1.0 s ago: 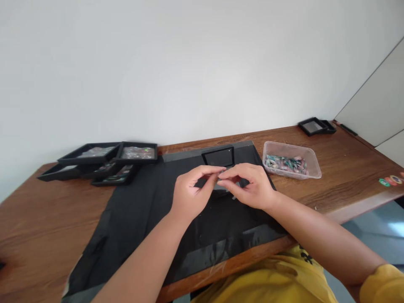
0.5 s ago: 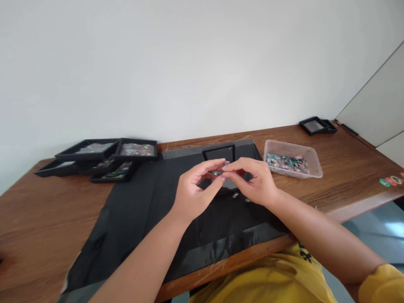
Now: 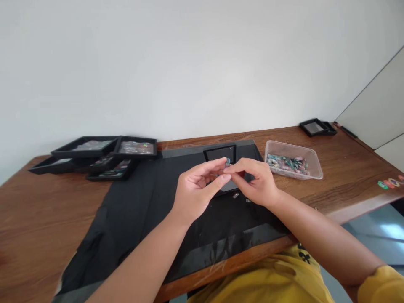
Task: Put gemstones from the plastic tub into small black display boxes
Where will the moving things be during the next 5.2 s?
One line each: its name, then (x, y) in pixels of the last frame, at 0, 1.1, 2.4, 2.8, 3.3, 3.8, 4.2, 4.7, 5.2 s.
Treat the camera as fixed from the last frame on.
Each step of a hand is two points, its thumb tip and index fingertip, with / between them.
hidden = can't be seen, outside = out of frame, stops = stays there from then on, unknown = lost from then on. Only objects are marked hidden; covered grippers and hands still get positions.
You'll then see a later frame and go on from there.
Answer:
gray-teal gemstone: (228, 162) (222, 159) (221, 162) (223, 164) (225, 162) (222, 173) stops
left hand: (231, 177)/(227, 160) (224, 170)/(224, 168) (226, 171)/(222, 160) (228, 171)/(224, 160) (230, 168)/(223, 156) (207, 162)/(204, 156) (197, 181)/(190, 180) unknown
right hand: (229, 172)/(222, 177) (226, 176)/(219, 155) (224, 176)/(219, 157) (225, 175)/(221, 162) (225, 171)/(224, 160) (224, 180)/(223, 172) (221, 178)/(221, 171) (236, 201)/(238, 196) (238, 198)/(236, 197)

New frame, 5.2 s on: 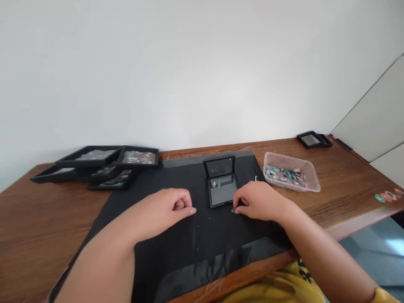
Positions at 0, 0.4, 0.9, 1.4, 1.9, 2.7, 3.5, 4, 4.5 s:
left hand: (196, 208)/(183, 214) (208, 185)/(199, 194) (209, 180)/(204, 189) (211, 179)/(215, 174) (218, 183)/(221, 183) (219, 186)/(227, 188) (221, 184)/(226, 181) (225, 191)/(228, 184) (222, 185)/(222, 178)
right hand: (236, 210)/(235, 210) (233, 212)/(233, 211) (236, 219)/(236, 218) (236, 216)/(236, 218) (234, 185)/(236, 185) (233, 186)/(234, 187) (237, 186)/(232, 186) (246, 185)/(236, 181) (240, 185)/(242, 180)

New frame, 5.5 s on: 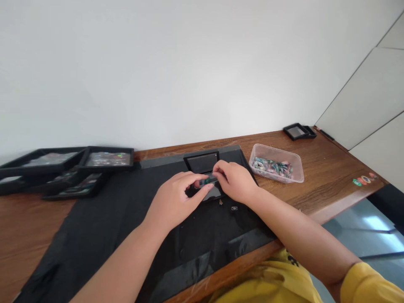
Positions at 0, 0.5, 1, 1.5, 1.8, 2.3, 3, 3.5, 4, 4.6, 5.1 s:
silvery green gemstone: hidden hidden hidden hidden hidden (191, 199) (193, 198) (196, 191) (200, 182) (211, 179) (209, 178)
left hand: (210, 183)/(208, 181) (207, 183)/(207, 174) (208, 182)/(208, 177) (208, 180)/(209, 179) (209, 181)/(208, 185) (197, 178)/(196, 183) (195, 200)/(193, 198) (191, 195)/(193, 195) (199, 180)/(201, 182) (206, 180)/(209, 182) (210, 182)/(210, 180)
right hand: (216, 174)/(214, 175) (215, 186)/(215, 189) (215, 181)/(213, 186) (212, 180)/(206, 171) (212, 176)/(205, 168) (216, 182)/(209, 180) (216, 186)/(210, 180) (217, 190)/(211, 184) (213, 191)/(207, 183) (212, 182)/(211, 183) (212, 178)/(210, 182)

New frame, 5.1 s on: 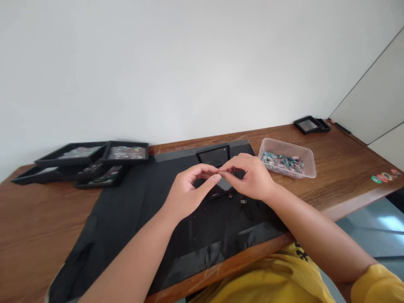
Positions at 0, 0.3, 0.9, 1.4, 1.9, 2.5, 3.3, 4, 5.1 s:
silvery green gemstone: (218, 171) (217, 213) (215, 216) (217, 195) (220, 170) (215, 172) (217, 172) (224, 172) (223, 173)
left hand: (219, 175)/(219, 174) (223, 177)/(221, 179) (200, 163)/(199, 171) (203, 166)/(201, 174) (214, 176)/(217, 167) (211, 173)/(219, 172) (215, 175)/(219, 168) (226, 174)/(224, 169) (200, 168)/(196, 181)
right hand: (221, 172)/(219, 176) (222, 175)/(219, 177) (212, 223)/(214, 218) (208, 218)/(212, 217) (219, 165)/(223, 174) (213, 174)/(220, 180) (212, 172)/(220, 180) (228, 157)/(232, 167) (230, 201)/(235, 195)

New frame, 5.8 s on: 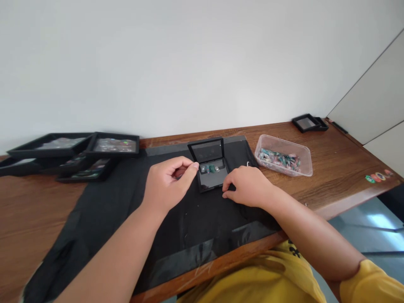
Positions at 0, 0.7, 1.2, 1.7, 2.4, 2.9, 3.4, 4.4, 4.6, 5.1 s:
left hand: (195, 164)/(191, 176) (199, 165)/(196, 176) (216, 175)/(217, 177) (217, 173)/(217, 172) (217, 175)/(217, 173) (217, 175)/(216, 174) (214, 172)/(212, 156) (213, 171)/(213, 157) (216, 173)/(215, 159) (215, 173)/(214, 161)
right hand: (224, 194)/(224, 193) (232, 191)/(232, 192) (216, 177)/(216, 180) (218, 173)/(215, 177) (219, 172)/(221, 178) (220, 173)/(220, 179) (216, 176)/(213, 168) (217, 173)/(209, 174) (219, 172)/(212, 177) (219, 174)/(215, 177)

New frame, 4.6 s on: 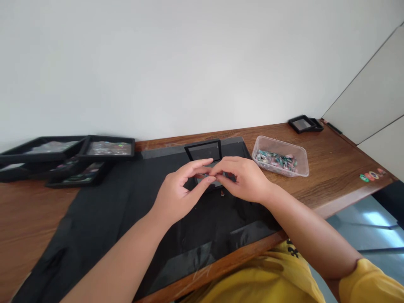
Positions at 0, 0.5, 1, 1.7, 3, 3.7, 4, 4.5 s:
small sparkly gray gemstone: (212, 174) (213, 175) (213, 175) (214, 171) (218, 170) stops
left hand: (213, 175)/(212, 161) (212, 175)/(212, 163) (212, 175)/(210, 160) (190, 161)/(189, 156) (189, 157)/(179, 143) (191, 157)/(189, 148) (190, 157)/(189, 149) (192, 157)/(190, 152)
right hand: (217, 174)/(210, 179) (216, 176)/(213, 180) (216, 175)/(208, 173) (216, 172)/(215, 175) (219, 170)/(219, 172) (221, 171)/(219, 173) (219, 161)/(220, 164) (261, 148)/(260, 147)

